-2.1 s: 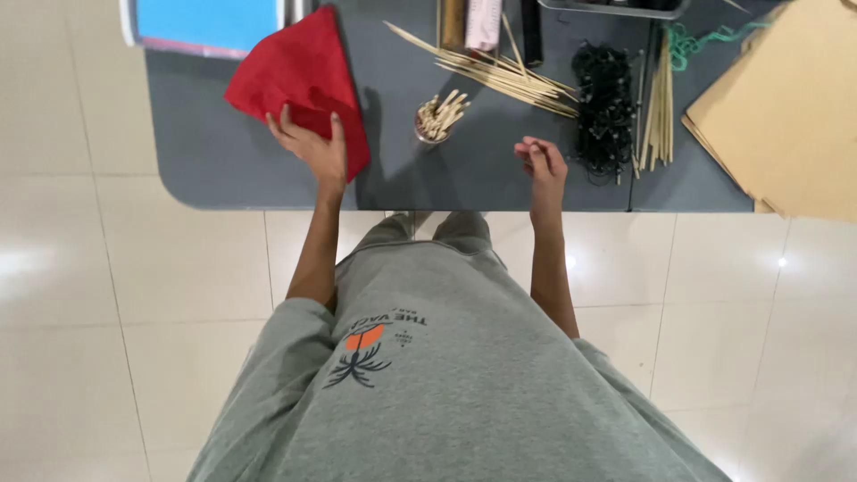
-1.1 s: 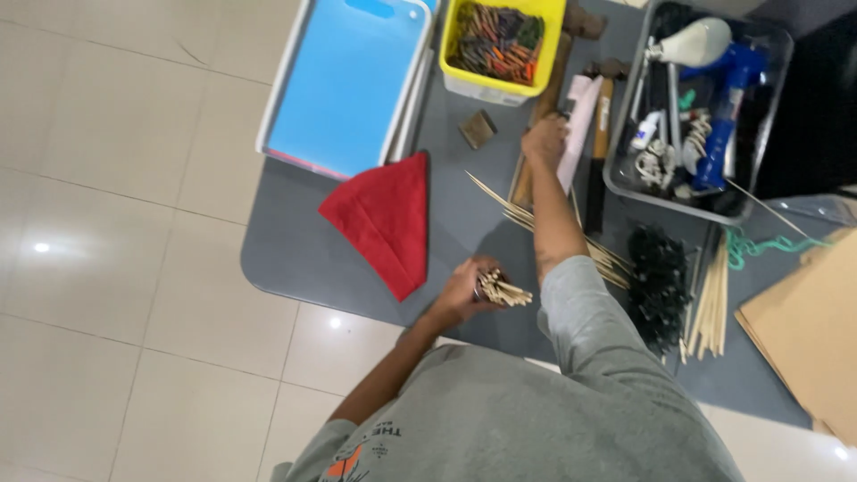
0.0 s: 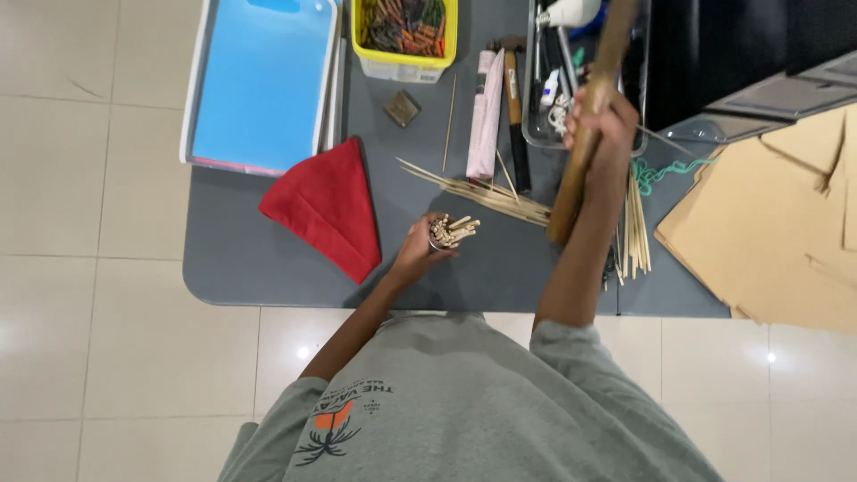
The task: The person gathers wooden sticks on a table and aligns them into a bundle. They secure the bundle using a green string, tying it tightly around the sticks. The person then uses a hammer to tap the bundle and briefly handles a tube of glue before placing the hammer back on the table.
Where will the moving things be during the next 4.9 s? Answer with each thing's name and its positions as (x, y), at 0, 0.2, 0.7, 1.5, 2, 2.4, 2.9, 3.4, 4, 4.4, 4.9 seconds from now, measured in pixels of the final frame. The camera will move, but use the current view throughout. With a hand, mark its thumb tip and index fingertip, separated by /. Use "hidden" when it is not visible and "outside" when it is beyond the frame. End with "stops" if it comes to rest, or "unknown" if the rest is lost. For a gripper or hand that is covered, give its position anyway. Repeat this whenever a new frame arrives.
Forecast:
clear plastic cup filled with sticks: (445, 233) (453, 243) (409, 211) (413, 210) (414, 212) (414, 210) (414, 212) (415, 208) (413, 209) (415, 213) (416, 206)
large hammer with wooden handle: (593, 114) (654, 142) (554, 270) (507, 284) (495, 285) (484, 285) (479, 294) (481, 290) (469, 281) (466, 296) (473, 296)
left hand: (456, 253)/(441, 214) (469, 261)/(450, 227) (429, 225)/(408, 202) (430, 222)/(409, 201) (430, 224)/(407, 203) (431, 222)/(409, 201) (430, 223)/(407, 200) (430, 222)/(407, 198) (429, 223)/(407, 201) (433, 223)/(410, 198) (437, 220)/(413, 197)
right hand: (585, 116)/(576, 96) (624, 129)/(631, 123) (535, 290)/(545, 293) (492, 305)/(506, 305) (484, 308)/(497, 307) (478, 309)/(489, 307) (471, 316)/(483, 315) (469, 309)/(483, 310) (459, 302)/(473, 304) (458, 318)/(470, 317) (461, 320)/(474, 321)

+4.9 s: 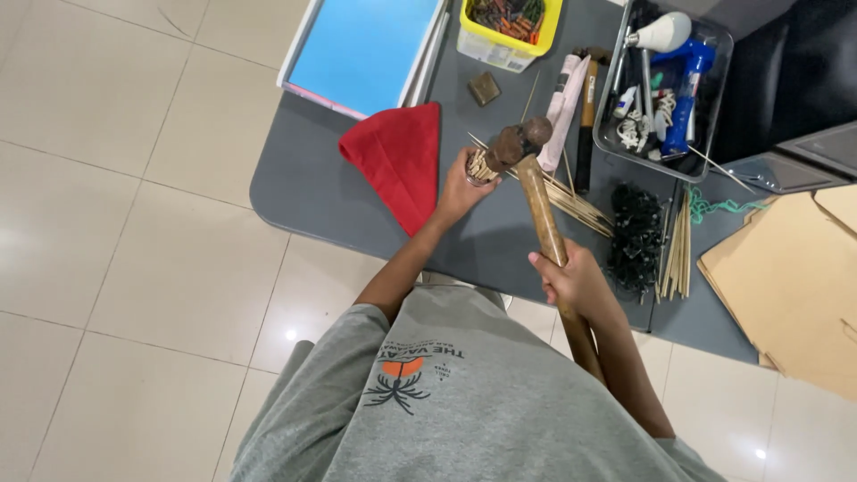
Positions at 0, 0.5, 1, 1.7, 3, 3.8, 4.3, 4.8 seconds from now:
clear plastic cup filled with sticks: (479, 166) (482, 171) (465, 172) (474, 186) (638, 120) (513, 220) (503, 208) (429, 109)
large hammer with wooden handle: (549, 234) (554, 229) (531, 213) (516, 212) (483, 191) stops
left hand: (501, 179)/(482, 153) (504, 185)/(481, 149) (490, 178)/(475, 162) (496, 195)/(495, 182) (681, 42)/(687, 51) (547, 213)/(531, 207) (520, 230)/(509, 194) (453, 117)/(428, 90)
right hand: (531, 258)/(541, 263) (537, 257)/(548, 265) (515, 216)/(520, 219) (505, 207)/(502, 209) (573, 149)/(649, 121) (489, 239)/(494, 224) (485, 233)/(488, 208) (488, 254)/(494, 222)

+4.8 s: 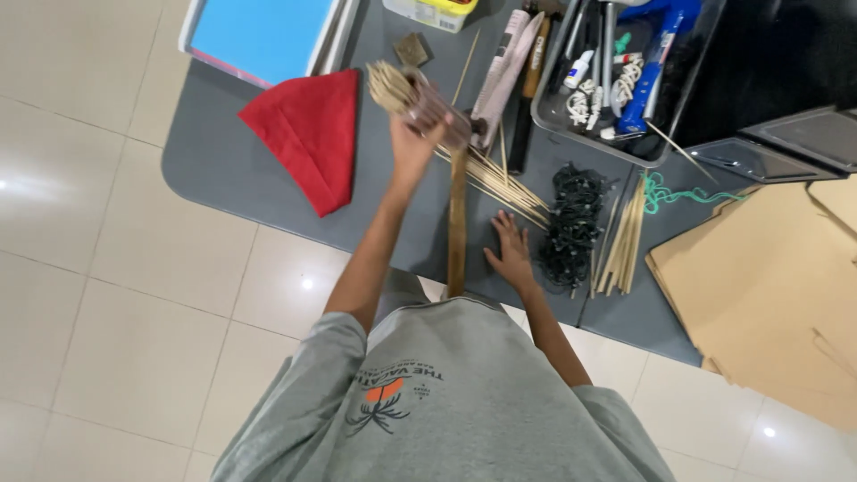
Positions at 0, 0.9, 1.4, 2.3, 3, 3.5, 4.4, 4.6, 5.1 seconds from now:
red cloth: (309, 134) (309, 134) (309, 134) (371, 156) (477, 152) (449, 208) (424, 214) (425, 213) (419, 208)
clear plastic cup filled with sticks: (423, 107) (501, 218) (560, 205) (360, 99) (433, 230) (492, 214) outside outside outside
left hand: (449, 118)/(424, 86) (496, 243)/(516, 204) (563, 229)/(573, 180) (380, 127)/(302, 46) (474, 263)/(463, 186) (509, 214)/(503, 134) outside outside outside
right hand: (483, 251)/(491, 219) (473, 241)/(525, 211) (502, 235)/(549, 215) (368, 183)/(367, 158) (426, 239)/(442, 201) (500, 208)/(488, 186) (428, 234)/(441, 213) (428, 234)/(439, 214) (420, 228)/(432, 209)

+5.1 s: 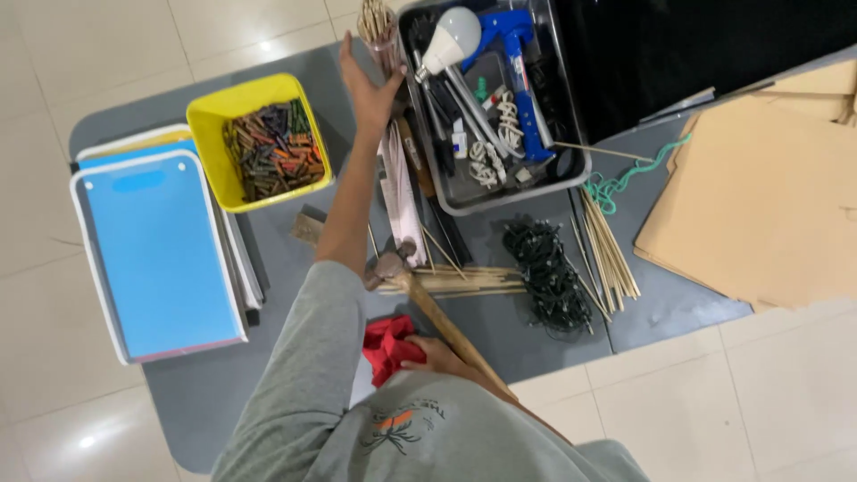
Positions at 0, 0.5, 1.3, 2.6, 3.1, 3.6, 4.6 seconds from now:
red cloth: (391, 347) (427, 352) (422, 369) (352, 371) (335, 365) (338, 353) (338, 353)
large hammer with wooden handle: (439, 319) (440, 314) (403, 356) (386, 325) stops
large pile of wooden skewers: (465, 281) (465, 281) (465, 281) (465, 281) (455, 306) (455, 305) (471, 278)
small bundle of wooden skewers: (607, 252) (607, 252) (607, 252) (607, 252) (607, 252) (607, 252) (599, 213)
left hand: (402, 66)/(352, 32) (417, 271)/(413, 244) (413, 335)/(401, 329) (319, 386)/(307, 383) (387, 356)/(351, 356) (481, 309)/(454, 299) (528, 298)/(522, 276)
right hand: (402, 367)/(402, 339) (452, 326)/(466, 296) (416, 366)/(424, 349) (434, 316)/(442, 289) (484, 308)/(474, 292) (481, 312)/(473, 282) (589, 219)/(594, 208)

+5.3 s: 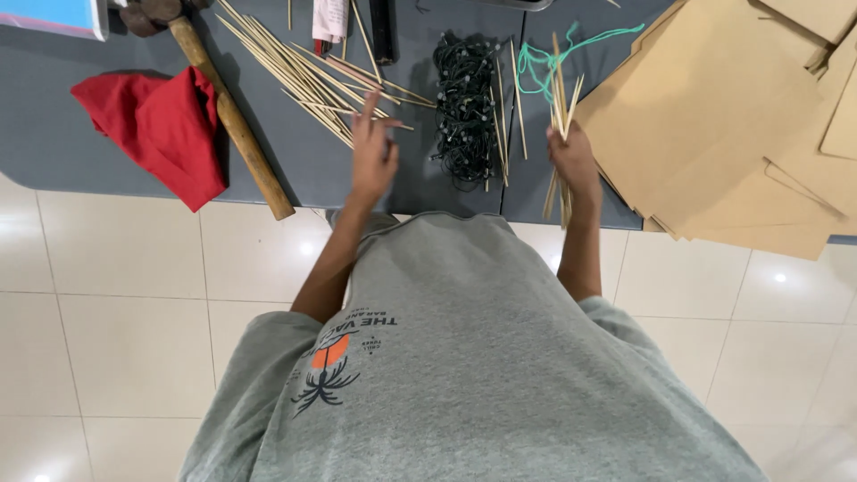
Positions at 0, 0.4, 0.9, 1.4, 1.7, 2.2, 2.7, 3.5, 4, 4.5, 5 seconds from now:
small bundle of wooden skewers: (561, 127) (539, 112) (514, 133) (530, 123) (487, 135) (441, 124) (376, 121) (343, 146) (302, 142) (291, 129) (278, 128)
green string: (556, 56) (548, 59) (539, 60) (573, 42) (484, 45) (430, 42) (540, 57) (550, 125) (550, 125) (437, 79) (413, 65)
single wooden skewer: hidden hidden hidden (483, 180) (483, 180) (483, 180) (483, 180) (483, 180) (501, 181) (320, 114) (282, 92)
left hand: (386, 142)/(396, 125) (452, 187)/(458, 183) (441, 182)/(447, 179) (469, 144)/(475, 153) (500, 112)/(504, 119) (446, 93)/(451, 107) (367, 76)/(384, 79) (341, 107)/(343, 116) (302, 113)/(298, 119) (299, 109)/(292, 113) (292, 111)/(286, 115)
right hand: (549, 131)/(551, 135) (509, 120)/(525, 112) (503, 136)/(516, 132) (517, 122)/(509, 130) (479, 129)/(482, 118) (508, 84)/(518, 56) outside (512, 123)/(513, 117) (508, 127)/(514, 122) (333, 89)/(338, 83) (324, 67)/(319, 62)

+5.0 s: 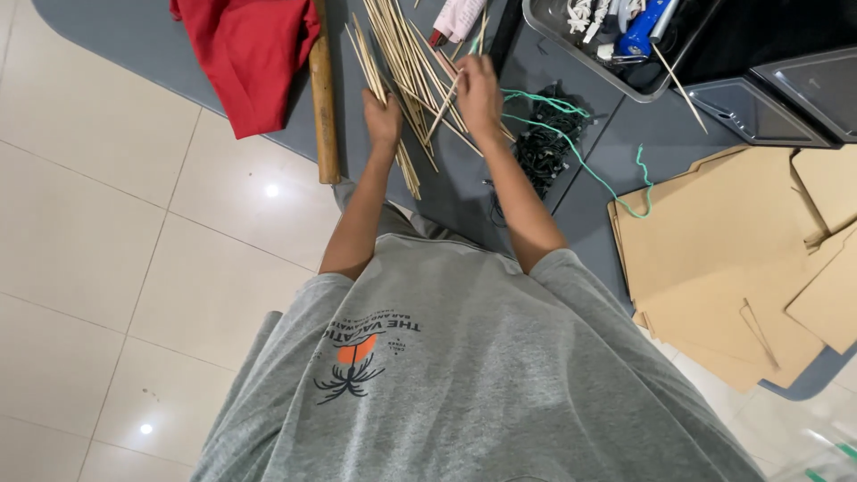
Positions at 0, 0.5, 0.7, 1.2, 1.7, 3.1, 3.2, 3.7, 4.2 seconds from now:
large pile of wooden skewers: (407, 64) (407, 64) (407, 64) (407, 64) (407, 64) (407, 64) (407, 64) (407, 64) (377, 84)
small bundle of wooden skewers: (384, 107) (424, 98) (417, 100) (374, 141) (361, 118) (364, 107) (365, 107) (368, 109) (370, 97)
green string: (560, 120) (559, 114) (569, 119) (597, 88) (663, 170) (624, 191) stops
pink pencil: (446, 66) (446, 66) (446, 66) (446, 66) (446, 66) (437, 75) (433, 92) (446, 97) (417, 115)
left hand: (393, 91)/(383, 91) (425, 112)/(420, 96) (420, 114)/(412, 109) (377, 155)/(365, 154) (370, 121)/(361, 121) (367, 91)/(351, 79) (368, 90)/(351, 77) (367, 91)/(350, 77) (392, 86)/(345, 71)
right hand: (460, 73)/(459, 67) (491, 78)/(490, 73) (509, 80)/(517, 67) (659, 74)/(654, 77) (735, 225)/(780, 225) (434, 83)/(432, 70) (434, 93)/(428, 89) (450, 69)/(466, 60) (421, 106)/(433, 98)

